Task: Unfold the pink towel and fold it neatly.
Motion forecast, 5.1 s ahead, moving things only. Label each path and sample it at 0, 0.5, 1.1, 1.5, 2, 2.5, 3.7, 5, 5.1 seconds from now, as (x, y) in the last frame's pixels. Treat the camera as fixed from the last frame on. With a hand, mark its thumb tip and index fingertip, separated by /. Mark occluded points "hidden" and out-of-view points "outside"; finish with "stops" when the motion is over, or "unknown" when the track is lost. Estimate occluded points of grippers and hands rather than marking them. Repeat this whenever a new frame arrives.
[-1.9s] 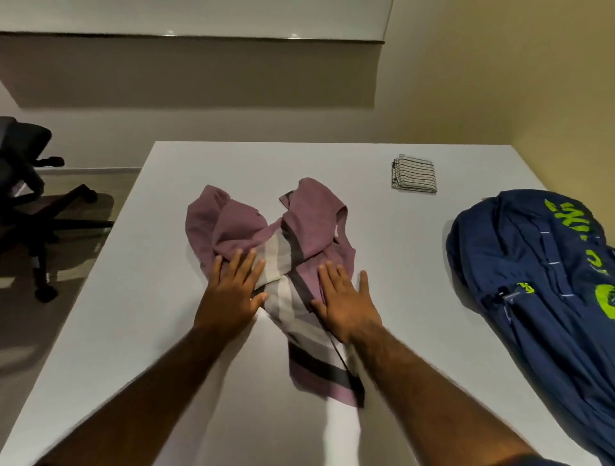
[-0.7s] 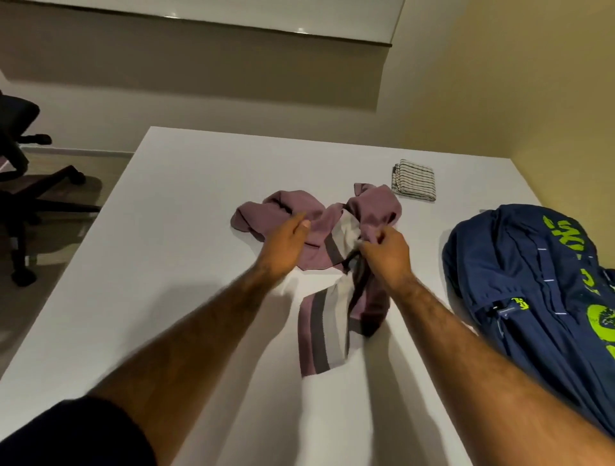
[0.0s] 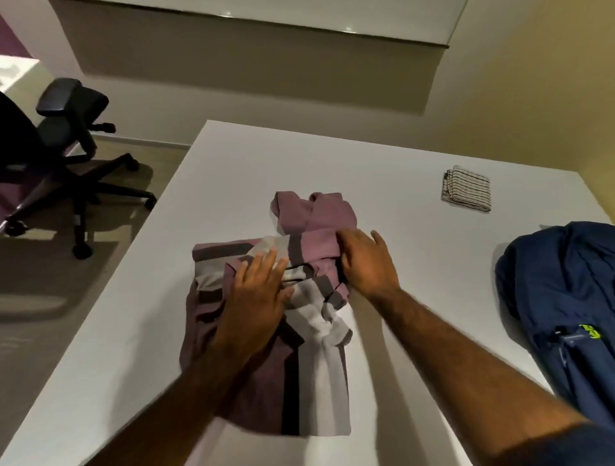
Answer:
pink striped shirt (the pink towel): (288, 307) (269, 269) (293, 265) (311, 330) (311, 328) (337, 293) (321, 286) (328, 340) (330, 339)
left hand: (284, 283)/(274, 257) (235, 244)/(216, 216) (294, 312)/(274, 280) (261, 281)/(261, 255) (266, 240)/(257, 246) (301, 203)/(300, 200) (233, 387)/(209, 351) (184, 407)/(186, 376) (203, 366)/(197, 329)
right hand: (346, 250)/(338, 242) (367, 283)/(384, 259) (363, 313)/(370, 299) (392, 360)/(402, 332) (442, 346)/(436, 347) (447, 219)/(445, 207) (422, 420)/(432, 387) (428, 389)/(440, 383) (404, 381)/(421, 360)

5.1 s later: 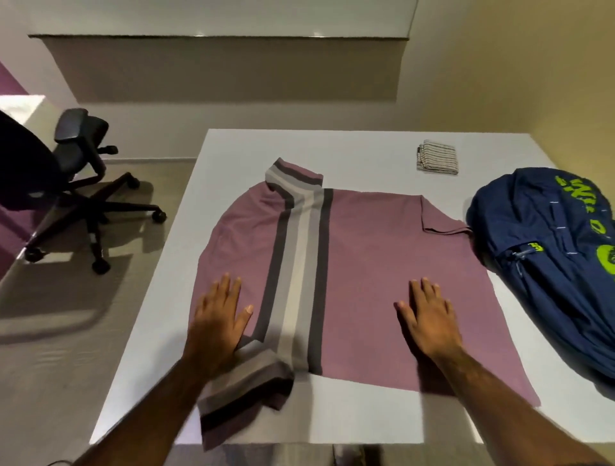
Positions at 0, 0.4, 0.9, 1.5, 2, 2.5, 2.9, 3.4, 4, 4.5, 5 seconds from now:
pink striped shirt (the pink towel): (341, 288) (337, 305) (336, 279) (330, 282) stops
left hand: (250, 309)/(238, 287) (237, 300)/(223, 299) (274, 180)/(265, 175) (259, 206)/(247, 194) (302, 240)/(294, 221) (294, 252)/(280, 233) (255, 350)/(226, 324) (286, 325)/(273, 299) (231, 305)/(200, 294) (275, 286)/(263, 264) (330, 263)/(326, 241)
right hand: (403, 302)/(414, 289) (395, 252)/(399, 242) (406, 212)/(418, 202) (367, 213)/(376, 199) (325, 232)/(334, 213) (423, 257)/(446, 250) (364, 325)/(387, 302) (353, 297)/(376, 277) (458, 305)/(487, 301) (369, 292)/(381, 268) (337, 268)/(345, 245)

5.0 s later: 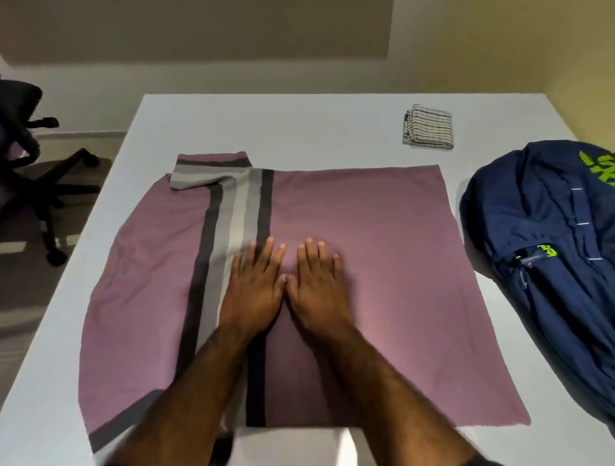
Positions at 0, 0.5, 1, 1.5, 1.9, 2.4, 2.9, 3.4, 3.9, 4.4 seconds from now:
left hand: (282, 273)/(279, 243) (221, 253)/(213, 229) (159, 225)/(141, 208) (188, 201)/(174, 182) (253, 203)/(232, 179) (201, 199)/(177, 187) (307, 228)/(294, 202) (260, 298)/(240, 267) (190, 356)/(167, 318) (192, 430)/(180, 378)
right hand: (290, 279)/(302, 248) (314, 253)/(331, 226) (367, 223)/(399, 216) (346, 200)/(366, 182) (294, 199)/(316, 182) (411, 178)/(445, 171) (420, 233)/(451, 222) (404, 306)/(431, 285) (333, 360)/(358, 321) (398, 405)/(429, 358)

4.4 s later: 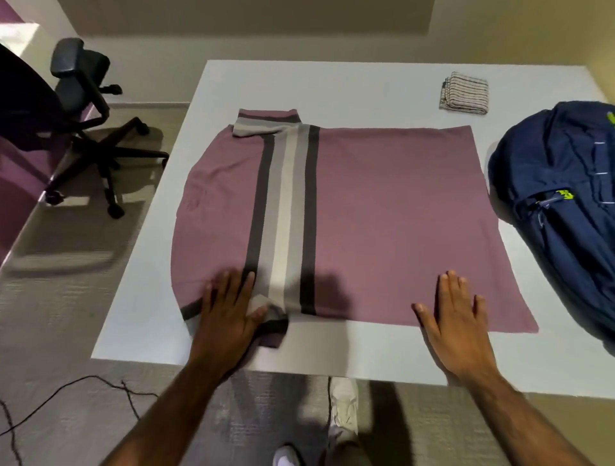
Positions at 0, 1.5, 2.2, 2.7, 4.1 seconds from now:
pink striped shirt (the pink towel): (336, 226) (336, 202) (343, 186) (343, 186) (320, 183)
left hand: (261, 307)/(249, 274) (231, 184)/(235, 161) (292, 219)/(286, 195) (235, 210)/(214, 192) (228, 147)/(229, 151)
right hand: (422, 303)/(450, 275) (496, 225)/(497, 213) (365, 238)/(376, 214) (453, 224)/(470, 211) (289, 179)/(289, 179)

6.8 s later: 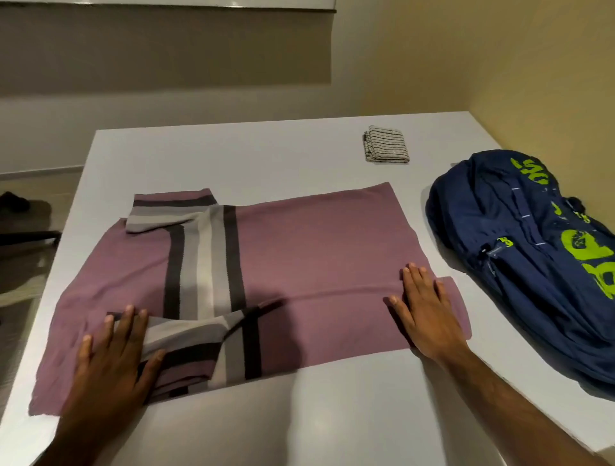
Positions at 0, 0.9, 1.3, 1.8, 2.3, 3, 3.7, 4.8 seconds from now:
pink striped shirt (the pink towel): (259, 288) (259, 288) (265, 291) (274, 289) (269, 292) (268, 317) (272, 312) (272, 312)
left hand: (158, 353)/(145, 319) (154, 268)/(135, 241) (149, 208)/(148, 190) (142, 198)/(142, 193) (91, 222)/(109, 212) (152, 295)/(163, 288) (119, 286)/(89, 275) (170, 283)/(166, 265)
right hand: (397, 294)/(410, 268) (319, 237)/(331, 212) (371, 202)/(368, 190) (381, 200)/(379, 197) (404, 231)/(403, 224) (354, 262)/(352, 254) (362, 251)/(380, 231) (299, 267)/(314, 239)

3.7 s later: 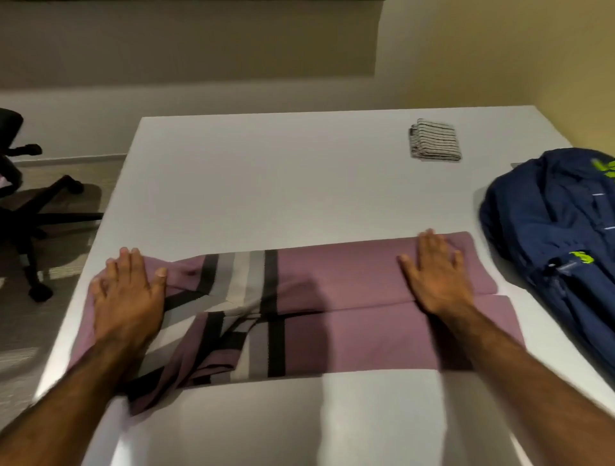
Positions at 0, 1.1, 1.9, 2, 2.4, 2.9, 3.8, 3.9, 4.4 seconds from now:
pink striped shirt (the pink towel): (303, 312) (303, 312) (303, 312) (303, 316) (292, 321) (290, 322) (300, 311) stops
left hand: (155, 270)/(128, 256) (203, 271)/(200, 252) (158, 340)/(166, 303) (162, 380)/(166, 331) (150, 391)/(155, 367) (129, 281)/(135, 280) (185, 309)/(174, 279) stops
right hand: (405, 254)/(426, 233) (335, 265)/(353, 237) (280, 296)/(269, 281) (235, 317)/(219, 289) (208, 328)/(210, 328) (220, 280)/(225, 286) (282, 299)/(298, 263) (312, 297)/(324, 261) (436, 283)/(445, 252)

